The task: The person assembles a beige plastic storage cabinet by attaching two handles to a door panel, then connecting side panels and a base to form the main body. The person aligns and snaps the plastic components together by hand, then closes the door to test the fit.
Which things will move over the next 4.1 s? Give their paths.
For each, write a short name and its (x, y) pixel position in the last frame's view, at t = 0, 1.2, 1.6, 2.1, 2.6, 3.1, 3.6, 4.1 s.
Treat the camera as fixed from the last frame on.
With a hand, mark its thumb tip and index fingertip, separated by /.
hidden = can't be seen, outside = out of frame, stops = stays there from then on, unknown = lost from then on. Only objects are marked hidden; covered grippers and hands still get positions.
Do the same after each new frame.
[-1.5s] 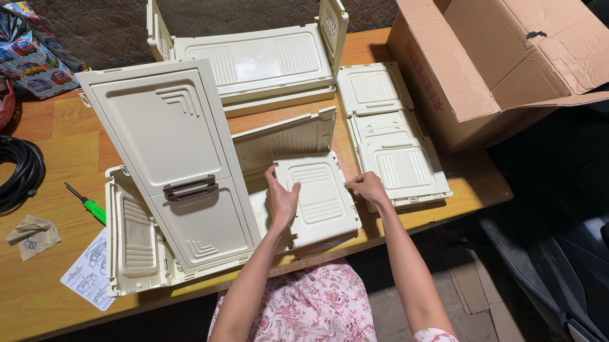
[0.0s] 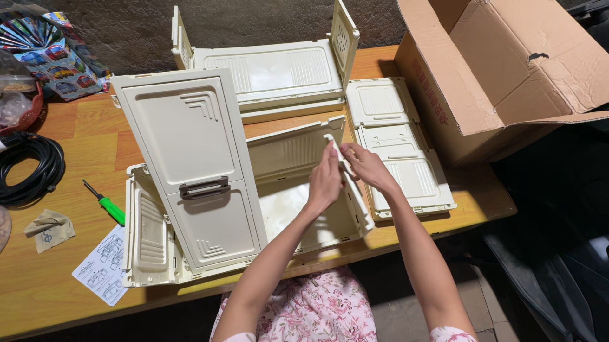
small beige ribbed side panel: (350, 190) (370, 189) (373, 187) (373, 188) (369, 186) stops
left hand: (332, 154)/(331, 145) (328, 127)/(331, 125) (326, 127)/(330, 125) (329, 132)/(334, 129) (327, 139)/(337, 131) (329, 139)/(337, 133) (337, 139)/(340, 137) (337, 141)/(341, 135)
right hand: (342, 150)/(345, 152) (358, 155)/(362, 153) (374, 150)/(377, 153) (376, 151)/(383, 154) (369, 149)/(375, 151) (361, 153)/(369, 152) (359, 147)/(366, 135) (359, 145)/(364, 137)

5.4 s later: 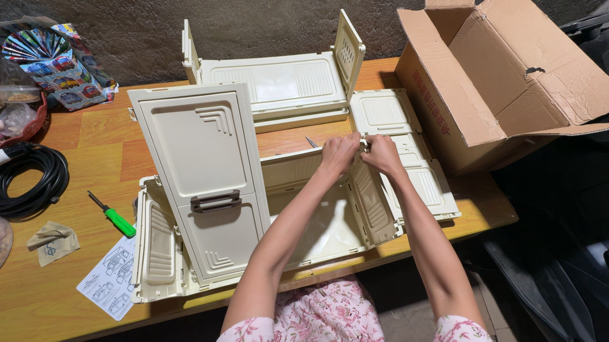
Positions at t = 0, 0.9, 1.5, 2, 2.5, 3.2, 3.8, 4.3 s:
left hand: (348, 147)/(352, 141) (336, 153)/(356, 138) (348, 188)/(347, 186) (347, 188)/(346, 187) (344, 190)/(348, 187) (341, 190)/(345, 174) (345, 192)/(346, 183) (345, 189)/(347, 184)
right hand: (365, 154)/(367, 146) (370, 168)/(361, 174) (368, 177)/(363, 180) stops

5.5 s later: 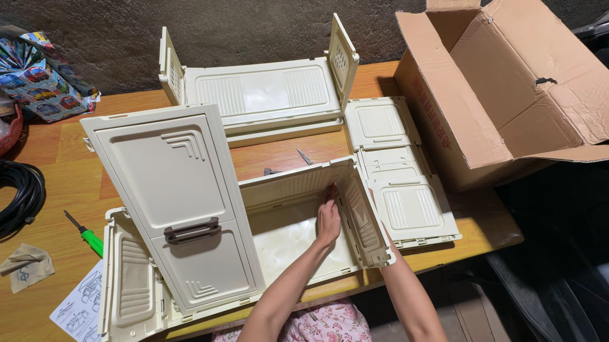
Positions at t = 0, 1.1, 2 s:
left hand: (334, 205)/(335, 200) (343, 169)/(334, 162) (332, 172)/(345, 158)
right hand: (354, 193)/(347, 196) (355, 185)/(366, 177) (359, 187)/(369, 185)

